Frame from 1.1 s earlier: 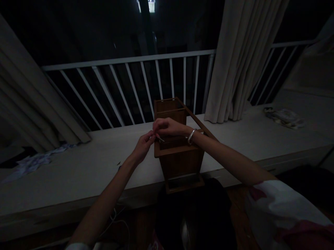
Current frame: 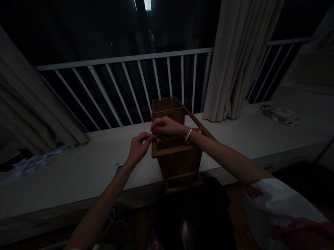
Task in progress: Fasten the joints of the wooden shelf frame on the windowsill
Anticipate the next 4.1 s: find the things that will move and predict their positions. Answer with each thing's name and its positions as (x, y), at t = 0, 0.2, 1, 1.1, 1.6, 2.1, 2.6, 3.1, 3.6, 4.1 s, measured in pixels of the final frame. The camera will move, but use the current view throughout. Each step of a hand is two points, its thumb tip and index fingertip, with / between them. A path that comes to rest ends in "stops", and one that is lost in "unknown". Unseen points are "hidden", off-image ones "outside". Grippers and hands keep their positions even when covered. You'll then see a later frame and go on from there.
right hand: (156, 131)/(153, 131) (156, 131)/(152, 132) (159, 123)/(154, 125) (159, 123)/(153, 125) (156, 128)/(152, 128) (154, 133)/(154, 133) (154, 133)/(154, 134) (154, 134)/(154, 134) (156, 135)/(152, 135) (155, 137)/(151, 136)

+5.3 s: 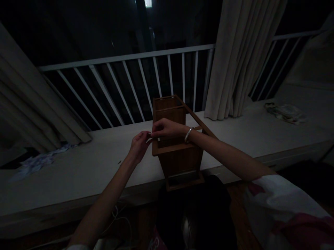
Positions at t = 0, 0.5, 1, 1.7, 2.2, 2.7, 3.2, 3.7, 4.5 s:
small metal hex key: (150, 134) (152, 129) (157, 130) (157, 131) (156, 135) (156, 138) (156, 140) (155, 137) (149, 133)
left hand: (147, 133)/(150, 134) (152, 132)/(153, 132) (155, 131)/(155, 131) (155, 132)/(155, 130) (154, 134)/(155, 132) (154, 136)/(155, 131) (155, 138)/(155, 136) (154, 137)/(151, 136) (147, 134)/(147, 136)
right hand: (154, 137)/(154, 136) (155, 137)/(155, 137) (156, 123)/(158, 128) (154, 126)/(158, 129) (155, 133)/(156, 133) (157, 136)/(150, 134) (156, 139)/(151, 138) (156, 138)/(151, 137) (156, 137)/(155, 138)

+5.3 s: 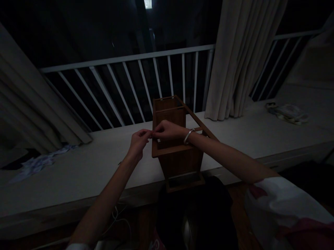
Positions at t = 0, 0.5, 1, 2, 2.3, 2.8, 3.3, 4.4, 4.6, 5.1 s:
left hand: (152, 133)/(153, 133) (155, 132)/(158, 132) (154, 132)/(157, 135) (149, 135)/(154, 135) (149, 139)/(148, 139) (146, 136)/(145, 135) (153, 132)/(153, 131) (154, 135)/(153, 133) (154, 135)/(154, 134) (153, 139)/(153, 138)
right hand: (153, 136)/(156, 139) (157, 118)/(161, 125) (153, 128)/(158, 133) (154, 138)/(151, 138) (154, 138)/(153, 138) (155, 138)/(154, 138) (155, 138)/(156, 138) (156, 131)/(159, 134) (156, 134)/(160, 136) (155, 137)/(159, 140)

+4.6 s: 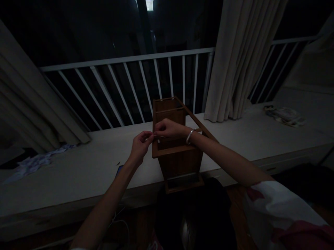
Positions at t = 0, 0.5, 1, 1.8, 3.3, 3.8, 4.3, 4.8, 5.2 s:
small metal hex key: (156, 134) (155, 138) (155, 140) (150, 136) (155, 138) (155, 137) (154, 138) (151, 137) (151, 136)
left hand: (155, 136)/(154, 135) (153, 140)/(154, 139) (159, 144)/(155, 140) (148, 141)/(154, 138) (151, 140)/(158, 140) (153, 139)/(156, 139) (156, 143)/(155, 142) (147, 139)/(149, 140) (144, 138)/(153, 138)
right hand: (157, 135)/(160, 137) (155, 138)/(159, 141) (154, 139)/(157, 141) (154, 139)/(154, 137) (154, 133)/(158, 134) (155, 138)/(159, 141) (155, 137)/(155, 138) stops

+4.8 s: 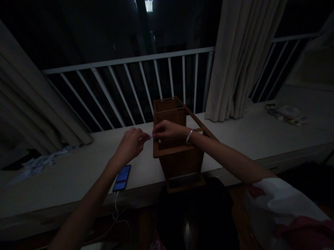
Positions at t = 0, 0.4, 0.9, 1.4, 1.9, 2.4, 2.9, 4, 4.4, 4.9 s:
small metal hex key: (151, 137) (152, 136) (157, 133) (158, 134) (157, 136) (156, 137) (153, 138) stops
left hand: (148, 139)/(150, 140) (145, 138)/(154, 137) (157, 136)/(158, 136) (158, 135)/(159, 131) (157, 137)/(159, 135) (155, 137)/(158, 135) (153, 140)/(151, 142) (146, 142)/(149, 143) (153, 141)/(148, 145) (150, 142)/(150, 144)
right hand: (156, 138)/(154, 138) (157, 139)/(156, 139) (159, 123)/(157, 125) (162, 127)/(158, 131) (160, 132)/(159, 136) (158, 138)/(154, 139) stops

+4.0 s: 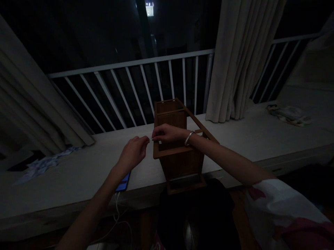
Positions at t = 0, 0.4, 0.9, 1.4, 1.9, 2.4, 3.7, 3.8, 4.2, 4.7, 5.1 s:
small metal hex key: (151, 140) (152, 141) (153, 141) (152, 141) (148, 143) (146, 133) (149, 141) (149, 141) (147, 140) (144, 142) (144, 142)
left hand: (146, 144)/(149, 145) (153, 142)/(148, 146) (150, 143)/(150, 145) (149, 144)/(150, 144) (150, 148)/(152, 146) (168, 178)/(166, 170) (168, 204)/(166, 194) stops
right hand: (155, 141)/(154, 141) (156, 141)/(156, 141) (156, 141)/(156, 141) (156, 142)/(154, 141) (156, 141)/(154, 142) (153, 132)/(152, 132) (153, 138)/(154, 138) (153, 138)/(154, 138) (150, 137)/(153, 138) (147, 138)/(148, 139) (147, 137)/(148, 138)

